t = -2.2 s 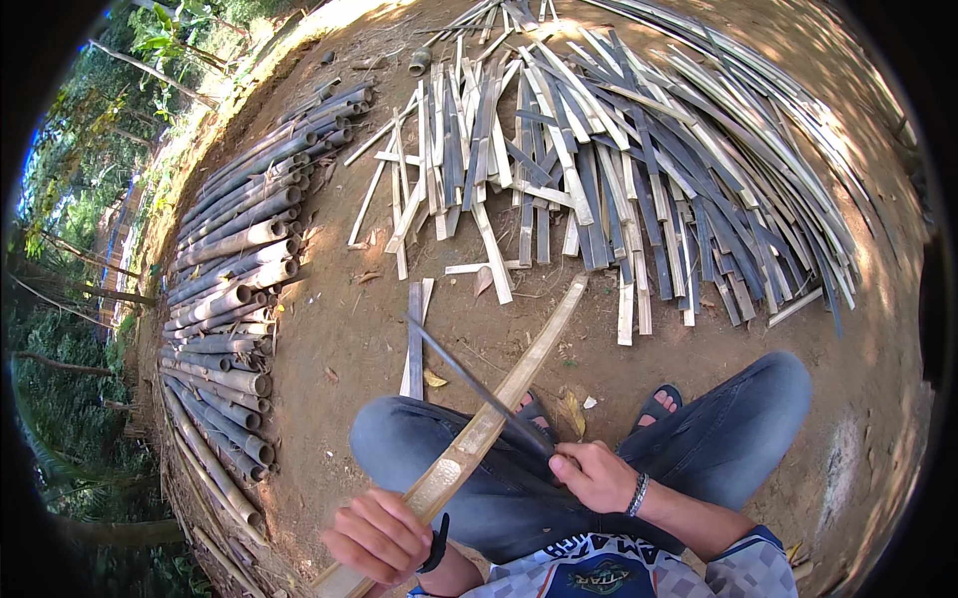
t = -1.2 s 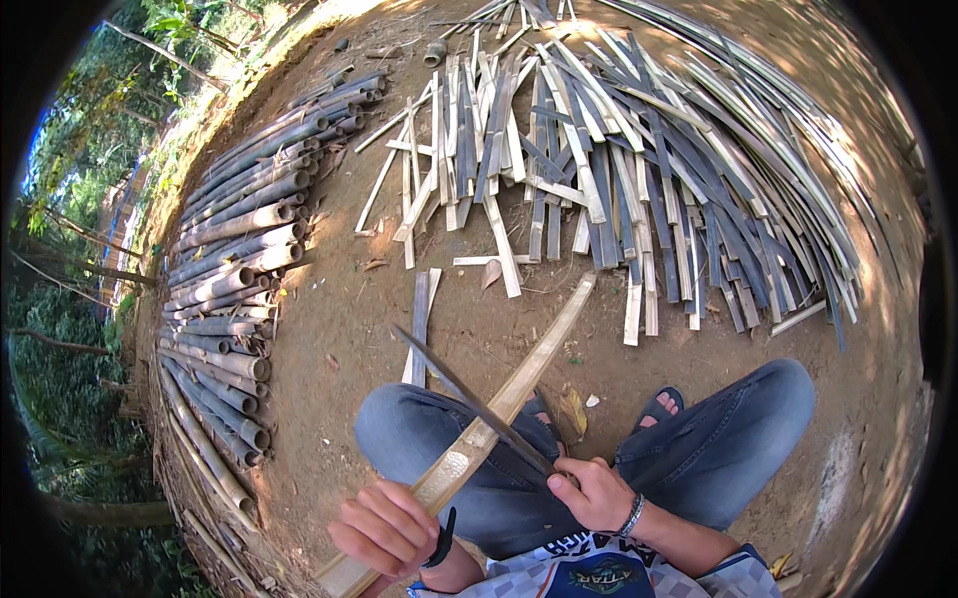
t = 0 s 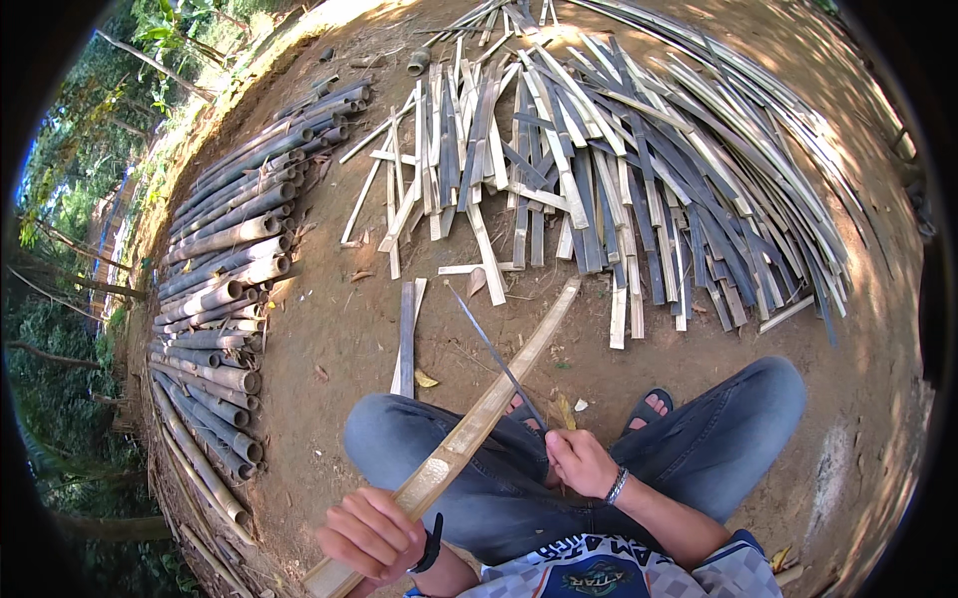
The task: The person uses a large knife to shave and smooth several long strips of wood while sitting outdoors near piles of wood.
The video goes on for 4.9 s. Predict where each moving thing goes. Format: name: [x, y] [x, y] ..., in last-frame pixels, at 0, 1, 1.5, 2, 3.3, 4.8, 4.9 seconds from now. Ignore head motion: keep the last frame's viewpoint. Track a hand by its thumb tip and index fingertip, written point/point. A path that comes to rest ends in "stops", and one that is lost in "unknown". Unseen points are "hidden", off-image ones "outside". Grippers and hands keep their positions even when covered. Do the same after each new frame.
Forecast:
long pale bamboo strip: [491, 407] [412, 452] [420, 444] [446, 430] [495, 397] [484, 396] [481, 398]
large dark-bladed knife: [506, 371] [673, 289] [586, 343] [617, 329] [471, 415] [448, 415] [440, 425]
left hand: [350, 597]/[386, 573] [343, 577]/[382, 551] [352, 582]/[385, 556] [356, 589]/[388, 564] [328, 567]/[369, 565] [306, 543]/[349, 547] [306, 542]/[348, 546]
right hand: [545, 446]/[552, 466] [630, 404]/[643, 354] [650, 402]/[671, 391] [652, 423]/[680, 416] [548, 466]/[559, 473] [523, 468]/[544, 475] [517, 476]/[541, 481]

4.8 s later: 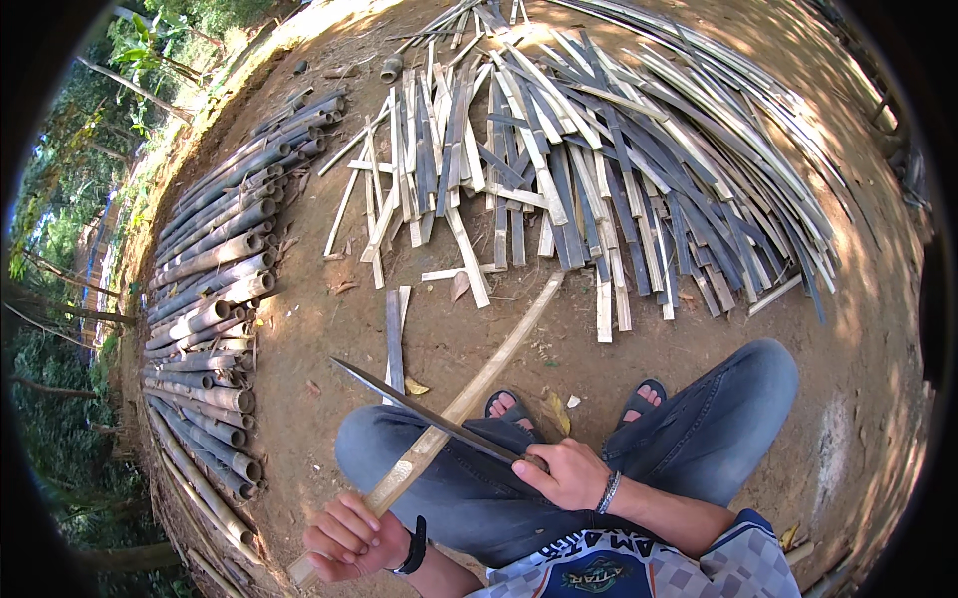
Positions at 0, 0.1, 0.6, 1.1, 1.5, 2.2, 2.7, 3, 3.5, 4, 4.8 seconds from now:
large dark-bladed knife: [437, 422] [430, 433] [435, 426] [461, 406] [455, 418] [482, 395] [473, 391] [478, 389] [474, 391] [476, 389] [485, 378]
right hand: [517, 470]/[539, 475] [510, 478]/[536, 481] [513, 478]/[541, 483] [524, 463]/[547, 471] [529, 461]/[547, 469] [538, 446]/[555, 457] [537, 437]/[548, 445] [536, 440]/[549, 444] [540, 437]/[555, 446] [539, 430]/[556, 440] [543, 418]/[559, 428]

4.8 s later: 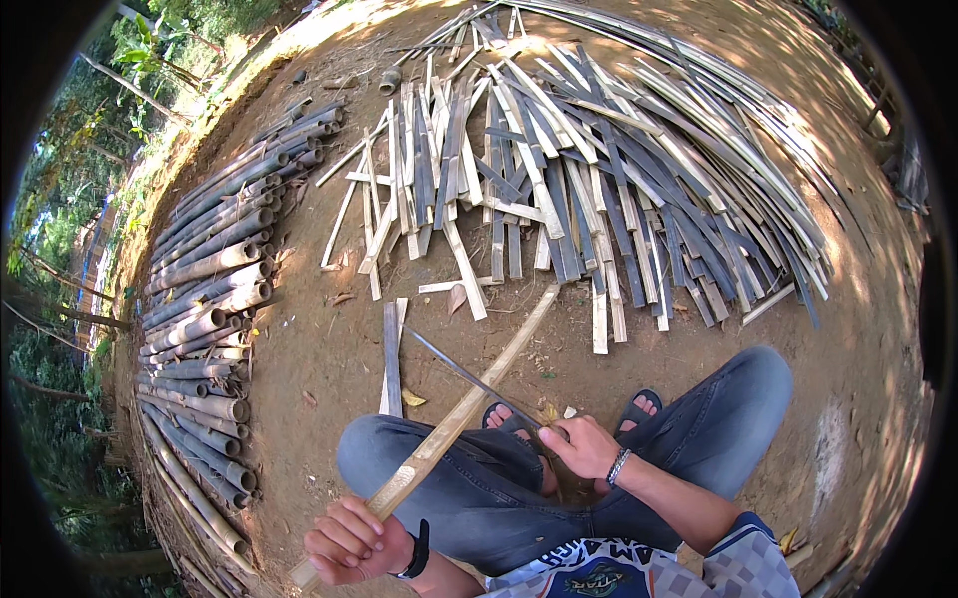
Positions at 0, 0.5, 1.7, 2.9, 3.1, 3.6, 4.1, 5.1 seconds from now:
large dark-bladed knife: [485, 387] [490, 372] [469, 382] [468, 377] [454, 392] [463, 383] [480, 362] [486, 358]
left hand: [305, 556]/[348, 560] [317, 560]/[354, 561] [296, 546]/[340, 553] [288, 536]/[332, 544] [288, 537]/[332, 545] [287, 533]/[330, 544] [287, 532]/[329, 541] [281, 527]/[323, 538]
right hand: [542, 426]/[557, 435] [545, 419]/[559, 430] [530, 422]/[545, 434] [522, 429]/[544, 440] [522, 433]/[541, 441] [525, 425]/[542, 435] [533, 406]/[549, 421] [533, 401]/[555, 416]

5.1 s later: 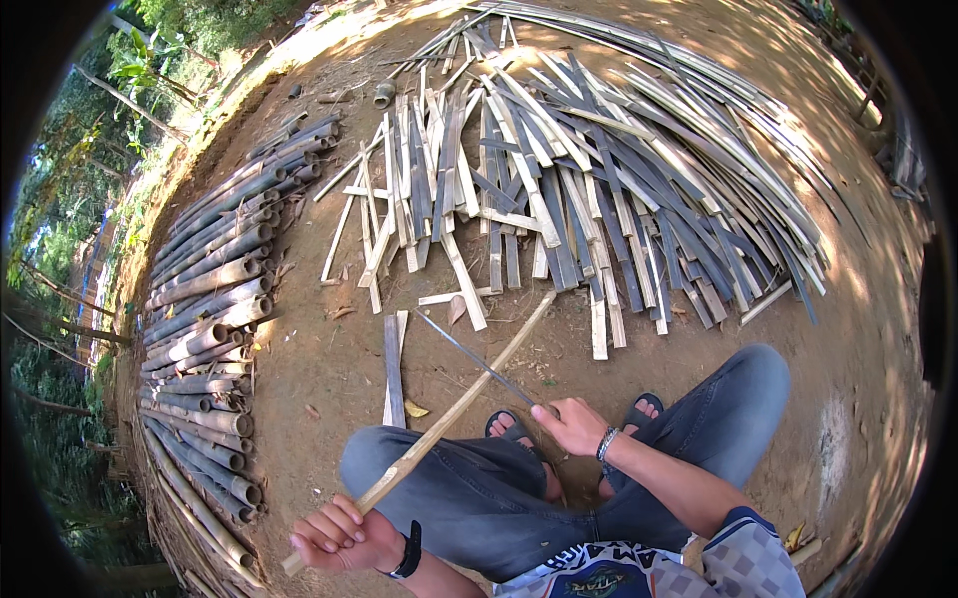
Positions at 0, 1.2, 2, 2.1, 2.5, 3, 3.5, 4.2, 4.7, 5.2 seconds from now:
long pale bamboo strip: [460, 410] [471, 409] [478, 420] [477, 419] [480, 408] [474, 395] [468, 393] [495, 386] [496, 389] [482, 394]
large dark-bladed knife: [486, 368] [475, 405] [474, 419] [456, 430] [488, 375] [511, 332] [492, 354] [493, 365] [499, 362] [483, 380]
left hand: [287, 537]/[330, 548] [319, 565]/[357, 569] [374, 589]/[398, 584] [371, 590]/[395, 585] [353, 576]/[385, 575] [304, 544]/[347, 553] [300, 545]/[341, 553] outside/[380, 575] [357, 585]/[380, 576] [328, 561]/[359, 566]
right hand: [534, 408]/[556, 423] [535, 453]/[553, 467] [541, 464]/[557, 473] [539, 470]/[556, 475] [545, 417]/[567, 427] [546, 378]/[567, 397] [543, 381]/[570, 397] [549, 415]/[564, 426] [549, 406]/[573, 424] [540, 420]/[560, 432]

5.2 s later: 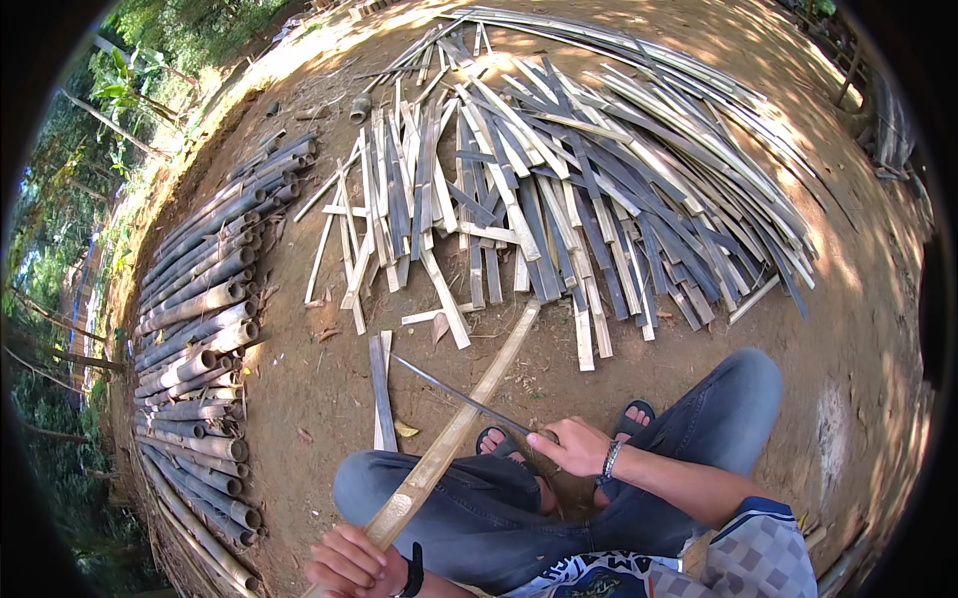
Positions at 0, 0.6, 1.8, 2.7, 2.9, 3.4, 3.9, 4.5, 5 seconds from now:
long pale bamboo strip: [464, 422] [460, 415] [472, 398] [470, 382] [472, 380] [495, 451] [721, 409] [611, 471] [637, 446]
large dark-bladed knife: [469, 401] [488, 347] [502, 325] [514, 310] [496, 323] [559, 267] [848, 290] [709, 292] [579, 309]
left hand: [325, 591]/[356, 593] [306, 573]/[341, 577] [290, 566]/[328, 571] [258, 540]/[300, 552] [259, 537]/[298, 549] outside outside/[458, 580] [427, 549]/[444, 519] outside/[506, 556]
right hand: [528, 438]/[550, 448] [531, 387]/[557, 402] [534, 363]/[556, 386] [534, 348]/[550, 372] [528, 359]/[545, 376] [576, 337]/[599, 338] [816, 408]/[826, 409] [673, 406]/[707, 399] [632, 400]/[666, 387]

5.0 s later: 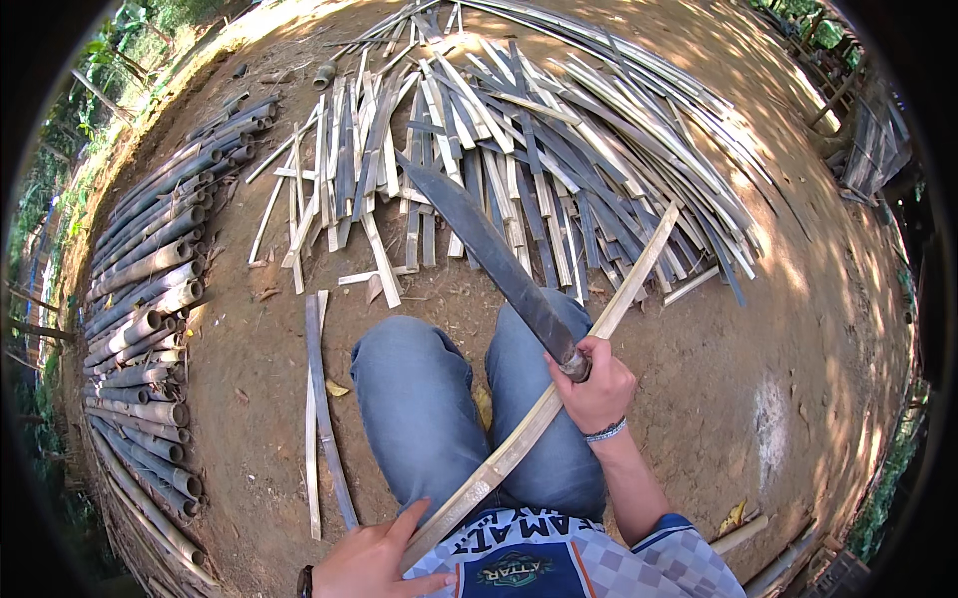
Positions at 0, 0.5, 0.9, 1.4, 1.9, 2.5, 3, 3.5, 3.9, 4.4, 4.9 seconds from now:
long pale bamboo strip: [551, 401] [589, 333] [611, 275] [621, 267] [624, 269] [618, 295] [625, 294] [627, 292] [631, 289] [628, 290] [627, 296]
large dark-bladed knife: [498, 265] [569, 268] [537, 400] [526, 389] [527, 391] [557, 355] [544, 383] [549, 366] [551, 376] [575, 327] [562, 361]
left hand: [454, 582]/[422, 508] [489, 495]/[473, 481] [527, 452]/[510, 445] [523, 452]/[505, 447] [526, 450]/[507, 445] [528, 455]/[506, 452] [526, 459]/[505, 454] [525, 468]/[502, 465] stops
right hand: [549, 358]/[583, 346] [592, 388]/[625, 367] [595, 460]/[626, 443] [588, 446]/[627, 438] [589, 450]/[634, 448] [599, 429]/[639, 433] [603, 437]/[639, 435] [603, 424]/[639, 421] [604, 434]/[640, 431] [620, 403]/[653, 404] [623, 408]/[656, 408]

